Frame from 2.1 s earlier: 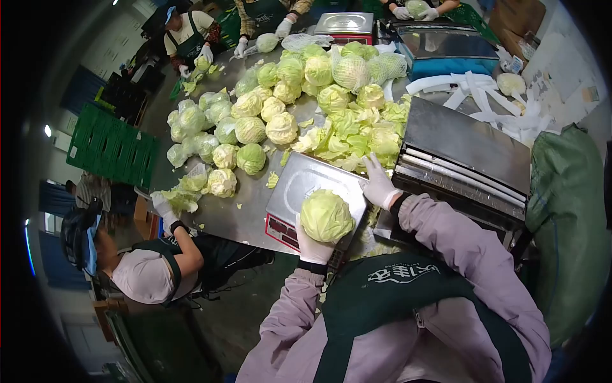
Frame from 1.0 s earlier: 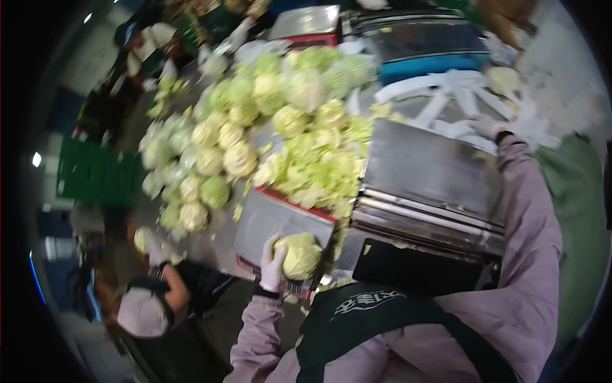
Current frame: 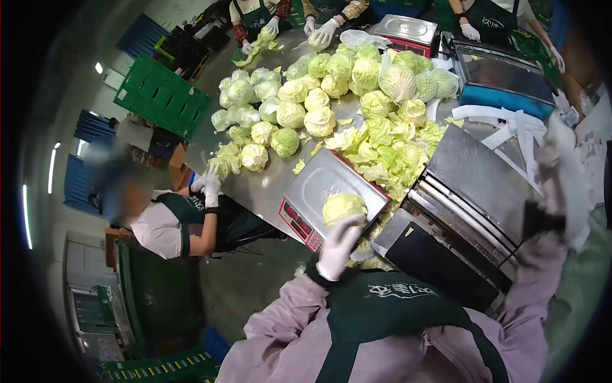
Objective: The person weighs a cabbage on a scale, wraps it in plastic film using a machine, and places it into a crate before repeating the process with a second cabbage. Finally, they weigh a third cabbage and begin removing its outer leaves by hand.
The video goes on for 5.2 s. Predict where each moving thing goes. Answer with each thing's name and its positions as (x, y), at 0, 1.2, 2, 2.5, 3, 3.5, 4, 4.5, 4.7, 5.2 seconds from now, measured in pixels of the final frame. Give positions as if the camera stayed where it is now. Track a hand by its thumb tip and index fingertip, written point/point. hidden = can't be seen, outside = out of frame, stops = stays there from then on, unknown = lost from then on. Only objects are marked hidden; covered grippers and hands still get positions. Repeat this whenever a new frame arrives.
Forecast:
pale green cabbage: (344, 211) (344, 211) (344, 211) (345, 213) (389, 184) (511, 200) (510, 204) stops
white foam net sleeve: (564, 163) (405, 267) (361, 211) (417, 157) (405, 157) stops
clear plastic film sheet: hidden hidden hidden hidden hidden hidden hidden (489, 247) (490, 268) (502, 203)
left hand: (358, 231)/(359, 215) (353, 269)/(363, 275) (329, 216)/(334, 211) (349, 235)/(329, 196) (386, 199)/(383, 156) (506, 217)/(517, 178) (477, 206)/(494, 179) (452, 218)/(453, 216) (444, 238)/(450, 236) (479, 204)/(496, 185)
right hand: (563, 127)/(552, 128) (380, 258)/(365, 245) (361, 211)/(371, 200) (390, 152)/(395, 149) (424, 243)/(424, 231) (517, 226)/(527, 206) (526, 258)/(527, 244) (519, 271)/(518, 270) (515, 308)/(510, 311) (514, 222)/(520, 194)

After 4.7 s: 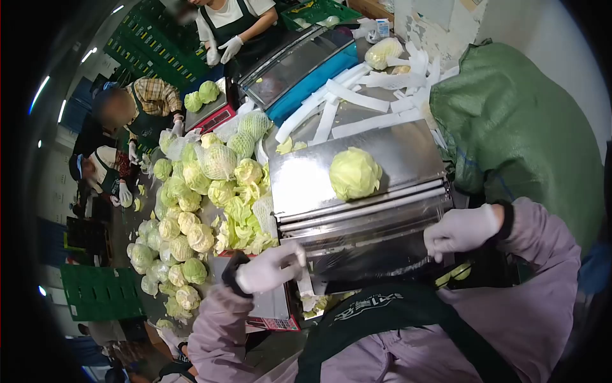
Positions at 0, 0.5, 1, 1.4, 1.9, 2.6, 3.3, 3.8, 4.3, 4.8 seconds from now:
pale green cabbage: (355, 173) (354, 175) (365, 249) (361, 281) (359, 289) (347, 352) (441, 324) (472, 288) (466, 285) hidden
clear plastic film sheet: (365, 251) (355, 174) (355, 251) (360, 279) (363, 291) (347, 348) (439, 324) (472, 288) (466, 285) hidden
left hand: (299, 269)/(301, 264) (335, 197)/(336, 168) (349, 283)/(356, 276) (333, 300)/(342, 299) (310, 297)/(313, 306) (356, 324)/(361, 310) (438, 303)/(434, 300) (430, 303)/(426, 295) (377, 307)/(370, 294) (218, 309)/(213, 307)
right hand: (434, 249)/(434, 253) (381, 175)/(364, 151) (389, 263)/(379, 261) (394, 278)/(385, 281) (417, 281)/(416, 286) (344, 325)/(334, 321) (452, 329)/(448, 304) (474, 283)/(480, 292) (468, 278)/(468, 280) (397, 291)/(395, 289)

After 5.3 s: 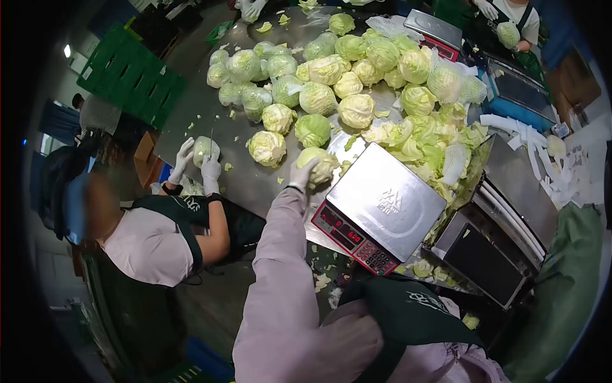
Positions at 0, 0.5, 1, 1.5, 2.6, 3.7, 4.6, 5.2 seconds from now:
pale yellow cabbage: (316, 166) (375, 184) (390, 203) (388, 206) (388, 206) (390, 208) (485, 213) (536, 206)
left hand: (320, 158)/(311, 155) (382, 198)/(361, 165) (399, 221)/(370, 187) (385, 243)/(351, 214) (448, 264)/(446, 253) (403, 239)/(373, 214) (497, 235)/(491, 193) (549, 216)/(541, 189)
right hand: (441, 299)/(439, 296) (446, 293)/(444, 290) (457, 290)/(453, 287) (463, 286)/(460, 281) (576, 207)/(572, 201) unknown

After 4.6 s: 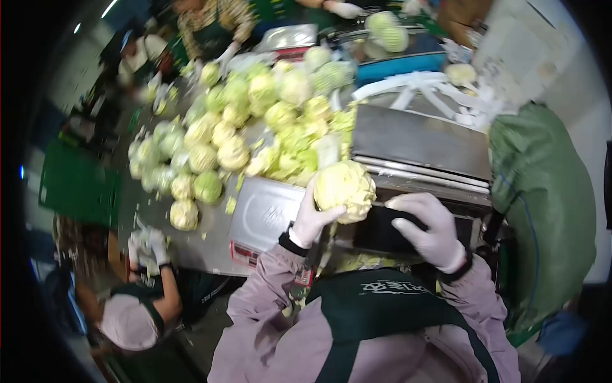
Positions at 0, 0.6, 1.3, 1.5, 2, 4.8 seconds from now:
pale yellow cabbage: (343, 191) (424, 148) (440, 145) (438, 145) (438, 145) (417, 328)
clear plastic film sheet: hidden hidden hidden hidden (440, 182) (418, 326)
left hand: (344, 211)/(329, 172) (436, 151)/(418, 129) (444, 167)/(425, 121) (416, 171)/(414, 137) (402, 179)/(406, 178) (429, 314)/(430, 308)
right hand: (400, 224)/(399, 206) (521, 130)/(523, 122) (458, 154)/(456, 134) (468, 161)/(463, 147) (470, 191)/(469, 190) (426, 305)/(418, 294)

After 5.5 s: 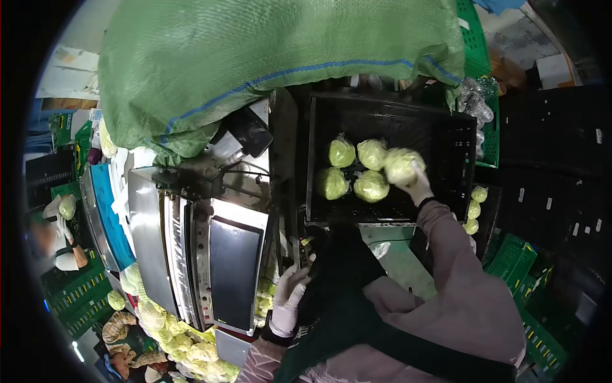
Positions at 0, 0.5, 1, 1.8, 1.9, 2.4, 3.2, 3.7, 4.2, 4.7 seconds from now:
pale yellow cabbage: (404, 167) (398, 191) stops
darker green cabbage: (233, 369) (233, 369) (233, 369) (234, 380) outside (232, 378) outside (233, 372) (142, 320) (144, 275)
clear plastic film sheet: (404, 167) (398, 191) stops
left hand: (305, 286)/(297, 266) (281, 307)/(275, 294) (246, 371)/(244, 371) (232, 378)/(235, 378) (232, 382)/(231, 380) (236, 371)/(235, 371) outside (234, 371)/(232, 373) (147, 321)/(135, 320) (148, 299)/(136, 288)
right hand: (414, 163)/(408, 165) (382, 200)/(383, 191) (346, 176)/(351, 173) (301, 227)/(298, 208) (288, 232)/(285, 212) (293, 220)/(293, 204) (292, 220)/(293, 213) (285, 251)/(288, 252) (140, 306)/(124, 295) (139, 268)/(132, 261)

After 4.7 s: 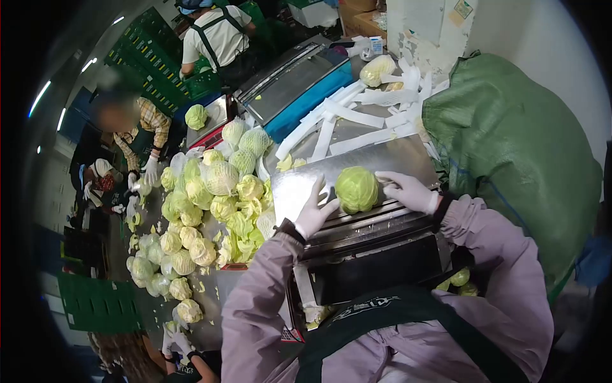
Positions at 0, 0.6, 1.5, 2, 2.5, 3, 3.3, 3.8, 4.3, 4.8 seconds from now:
darker green cabbage: (356, 190) (356, 190) (359, 194) (364, 285) (358, 293) (370, 303) (364, 340) (378, 370) (466, 320) (475, 311)
clear plastic film sheet: hidden (365, 235) (358, 198) (365, 280) (365, 292) (371, 301) (367, 332) (377, 366) (461, 319) (473, 312)
left hand: (337, 204)/(325, 178) (318, 248)/(319, 249) (350, 225)/(345, 217) (355, 306)/(354, 305) (314, 305)/(324, 311) (360, 308)/(363, 305) (355, 315)/(354, 310) (377, 361)/(386, 343) (431, 319)/(429, 316) (429, 311)/(423, 308)
right hand: (387, 192)/(379, 178) (414, 226)/(413, 226) (384, 211)/(361, 191) (386, 292)/(380, 286) (424, 285)/(419, 288) (370, 303)/(362, 304) (364, 317)/(354, 317) (401, 347)/(399, 326) (480, 321)/(467, 311) (481, 307)/(479, 316)

